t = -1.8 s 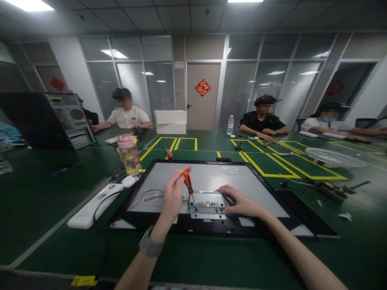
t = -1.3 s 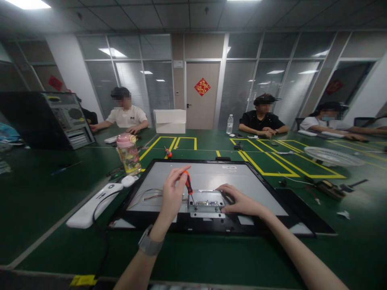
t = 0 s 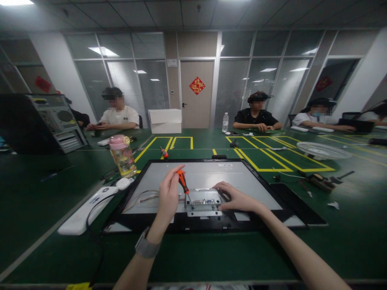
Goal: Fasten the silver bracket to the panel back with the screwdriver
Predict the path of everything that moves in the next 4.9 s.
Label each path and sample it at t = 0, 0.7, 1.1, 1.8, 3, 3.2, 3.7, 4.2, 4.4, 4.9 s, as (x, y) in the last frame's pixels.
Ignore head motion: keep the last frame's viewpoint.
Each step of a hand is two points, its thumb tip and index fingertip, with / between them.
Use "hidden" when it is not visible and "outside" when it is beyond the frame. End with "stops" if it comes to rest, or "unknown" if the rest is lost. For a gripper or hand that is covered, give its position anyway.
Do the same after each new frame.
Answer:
left hand: (178, 174)/(185, 167) (181, 174)/(186, 167) (181, 174)/(186, 167) (180, 174)/(185, 167) (184, 175)/(186, 170) (182, 173)/(186, 170) (184, 175)/(184, 170) (181, 174)/(185, 169) (184, 176)/(187, 169) (186, 178)/(187, 167)

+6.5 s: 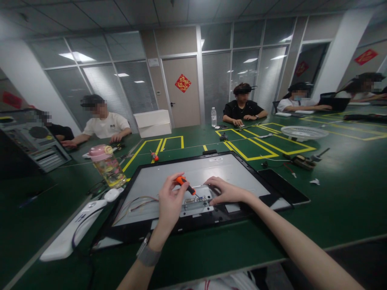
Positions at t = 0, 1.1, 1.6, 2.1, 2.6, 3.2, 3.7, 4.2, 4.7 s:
orange and black screwdriver: (190, 189) (192, 189) (203, 186) (199, 187) (195, 186) stops
left hand: (187, 182)/(184, 175) (189, 184)/(190, 174) (203, 174)/(213, 170) (198, 173)/(201, 170) (190, 171)/(194, 167) stops

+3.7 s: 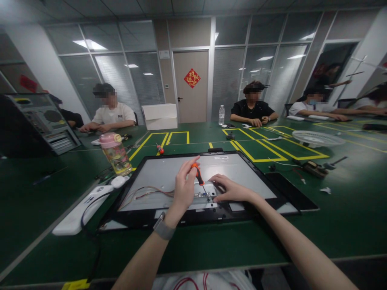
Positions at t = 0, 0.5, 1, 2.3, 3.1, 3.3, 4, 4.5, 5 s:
left hand: (196, 167)/(200, 159) (201, 169)/(203, 160) (198, 168)/(202, 162) (195, 169)/(202, 162) (199, 170)/(203, 165) (195, 169)/(200, 160) (202, 173)/(205, 163) (200, 170)/(204, 163) (195, 170)/(200, 159)

